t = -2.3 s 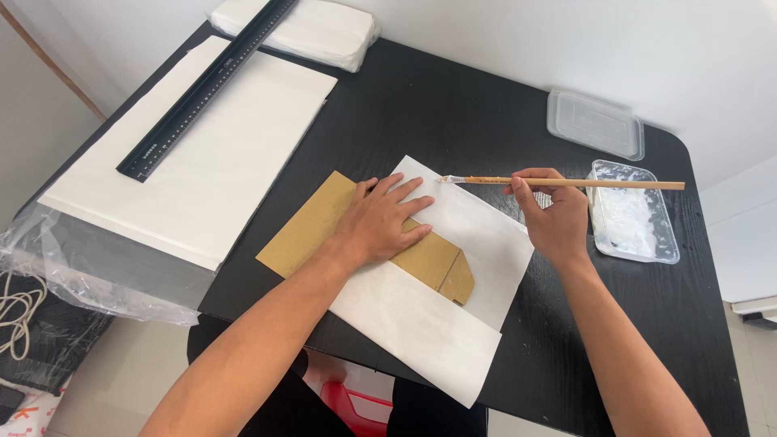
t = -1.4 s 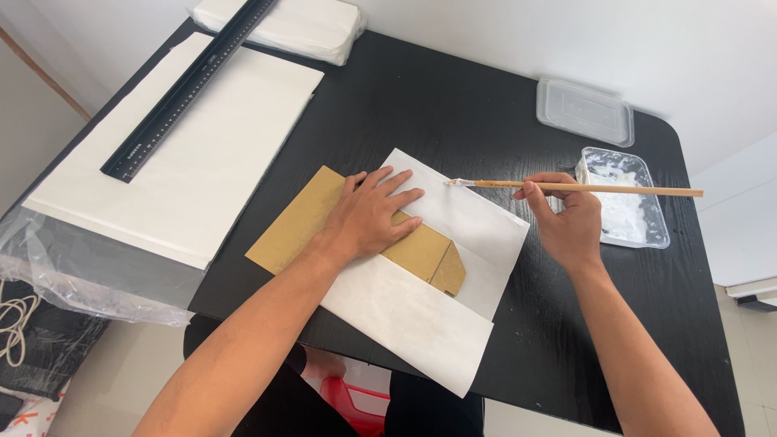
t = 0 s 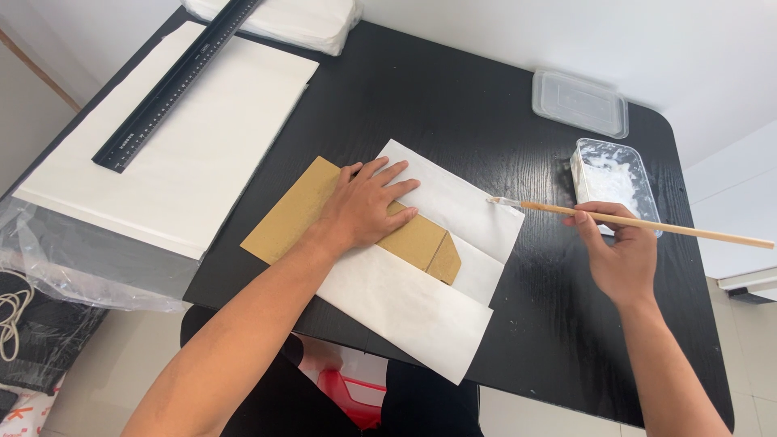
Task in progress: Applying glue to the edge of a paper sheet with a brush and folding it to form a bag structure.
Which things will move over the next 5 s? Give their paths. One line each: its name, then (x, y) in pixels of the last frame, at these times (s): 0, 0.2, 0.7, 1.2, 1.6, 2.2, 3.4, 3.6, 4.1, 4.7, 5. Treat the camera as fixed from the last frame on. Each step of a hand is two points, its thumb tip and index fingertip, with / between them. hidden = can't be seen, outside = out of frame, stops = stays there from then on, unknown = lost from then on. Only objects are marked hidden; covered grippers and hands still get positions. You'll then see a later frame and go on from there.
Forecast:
wooden glue brush: (631, 222) (642, 230) (661, 237) (623, 164) (518, 131) (523, 151) (519, 160) (525, 166) (543, 180) (595, 206) (619, 218)
right hand: (579, 211)/(575, 212) (591, 218)/(586, 219) (614, 227)/(609, 227) (565, 157)/(558, 157) (475, 135)/(471, 133) (481, 149)/(477, 149) (476, 155)/(474, 154) (483, 162)/(483, 160) (501, 177)/(498, 171) (547, 200)/(544, 194) (572, 210)/(567, 208)

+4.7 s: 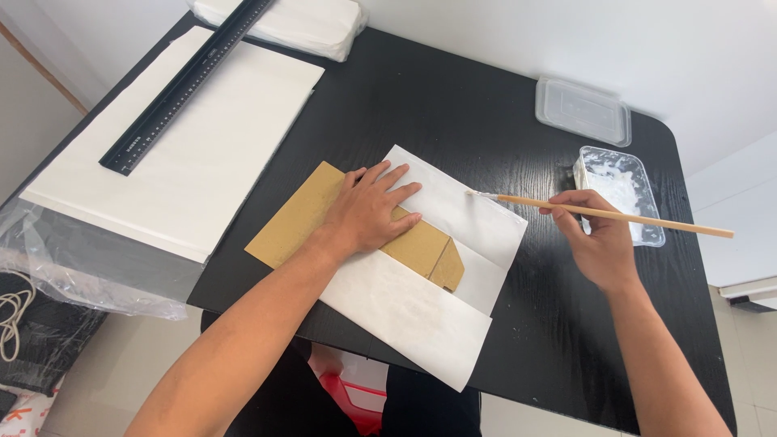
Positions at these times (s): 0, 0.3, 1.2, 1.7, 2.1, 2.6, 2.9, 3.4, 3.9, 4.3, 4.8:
wooden glue brush: (600, 214) (624, 227) (677, 233) (663, 229) (654, 226) (653, 224) (666, 230) (664, 231) (659, 227) (648, 208) (625, 211)
right hand: (551, 207)/(549, 201) (577, 218)/(572, 215) (639, 226)/(631, 227) (615, 223)/(609, 230) (609, 222)/(601, 223) (615, 220)/(604, 220) (626, 227)/(616, 231) (622, 229)/(611, 234) (616, 224)/(605, 229) (607, 199)/(596, 199) (577, 200)/(567, 205)

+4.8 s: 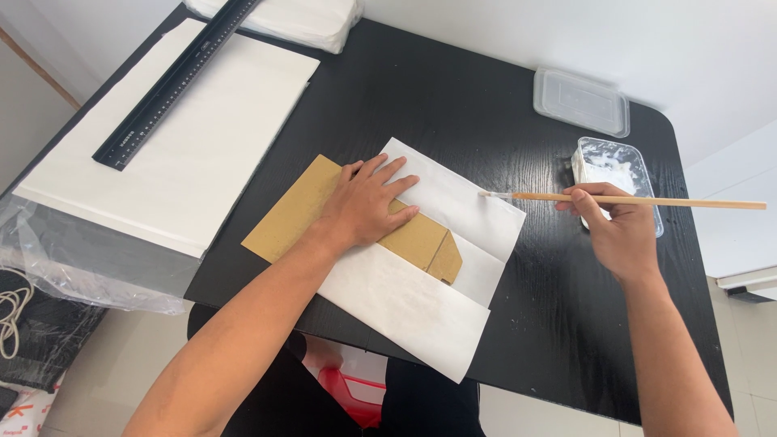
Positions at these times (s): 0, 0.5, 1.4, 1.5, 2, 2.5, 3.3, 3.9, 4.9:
wooden glue brush: (623, 200) (667, 216) (628, 183) (625, 181) (548, 141) (503, 126) (518, 130) (525, 138) (580, 150)
right hand: (575, 190)/(565, 195) (626, 206)/(612, 221) (573, 179)/(565, 181) (571, 173)/(562, 175) (504, 136)/(498, 135) (462, 126)/(455, 132) (478, 133)/(470, 136) (484, 138)/(477, 143) (534, 156)/(526, 157)

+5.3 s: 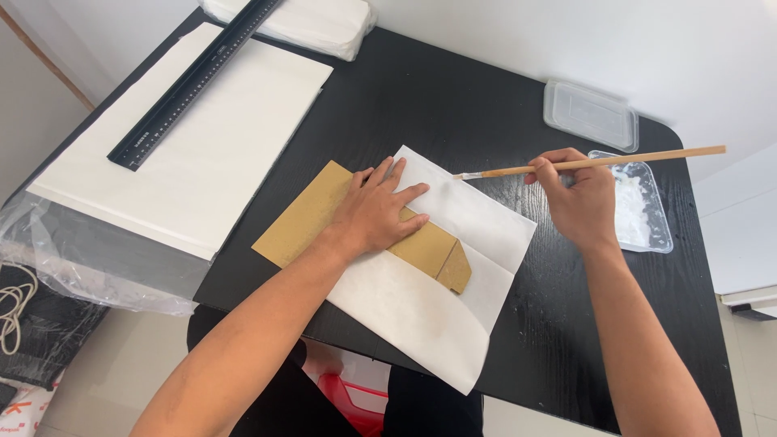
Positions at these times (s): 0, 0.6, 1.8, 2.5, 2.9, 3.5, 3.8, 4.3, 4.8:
wooden glue brush: (590, 163) (629, 192) (660, 227) (725, 232) (723, 245) (685, 263) (679, 266) (668, 271) (668, 271)
left hand: (429, 217)/(425, 189) (426, 214)/(427, 187) (427, 214)/(426, 188) (429, 209)/(423, 194) (420, 194)/(419, 189) (361, 308)/(353, 300) (359, 304)/(359, 294) stops
right hand: (543, 163)/(533, 165) (577, 187)/(566, 197) (604, 216)/(593, 220) (703, 223)/(705, 221) (692, 235)/(693, 225) (675, 267)/(690, 251) (675, 276)/(686, 260) (652, 293)/(661, 282) (577, 309)/(570, 300)

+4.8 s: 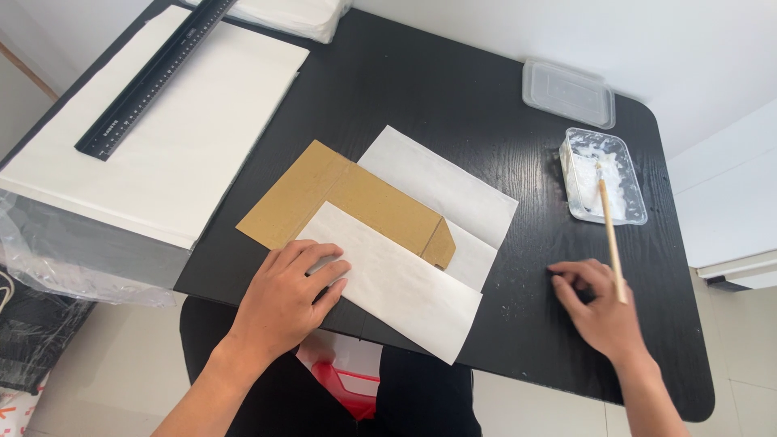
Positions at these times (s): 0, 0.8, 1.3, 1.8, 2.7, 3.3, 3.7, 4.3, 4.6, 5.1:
folded white paper sheet: (406, 243) (406, 243) (406, 243) (406, 243) (407, 238) (410, 236) (407, 231) (396, 219) (394, 214) (397, 211)
brown cardboard template: (346, 206) (346, 206) (346, 206) (346, 206) (346, 206) (346, 206) (340, 194) (337, 177) (302, 166) (302, 166)
left hand: (342, 281)/(345, 270) (341, 280)/(345, 269) (344, 282)/(347, 269) (343, 282)/(346, 268) (344, 278)/(345, 265) (358, 292)/(359, 265) (364, 295)/(362, 258) (380, 264)/(382, 244) (380, 257)/(388, 240) (382, 254)/(388, 237)
right hand: (557, 281)/(551, 273) (677, 265)/(609, 249) (685, 279)/(628, 257) (575, 225)/(533, 222) (501, 133)/(494, 140) (455, 138)/(454, 151) (449, 133)/(449, 144) (421, 153)/(422, 149) (405, 186)/(407, 181) (403, 202)/(404, 200)

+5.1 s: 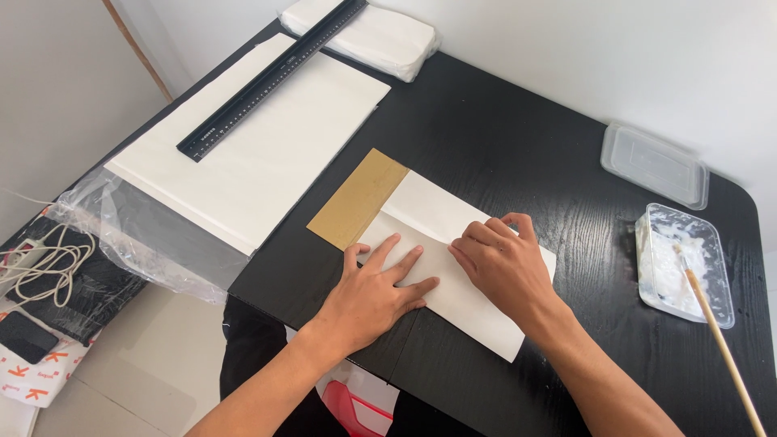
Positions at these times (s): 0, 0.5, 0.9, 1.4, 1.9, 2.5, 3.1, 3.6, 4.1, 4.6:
right hand: (458, 251)/(459, 248) (457, 253)/(459, 253) (459, 254)/(459, 258) (462, 256)/(460, 260) (462, 258)/(459, 261) (462, 257)/(458, 260) (461, 251)/(462, 252) (461, 251)/(463, 252) (461, 255)/(461, 259) (443, 266)/(454, 268)

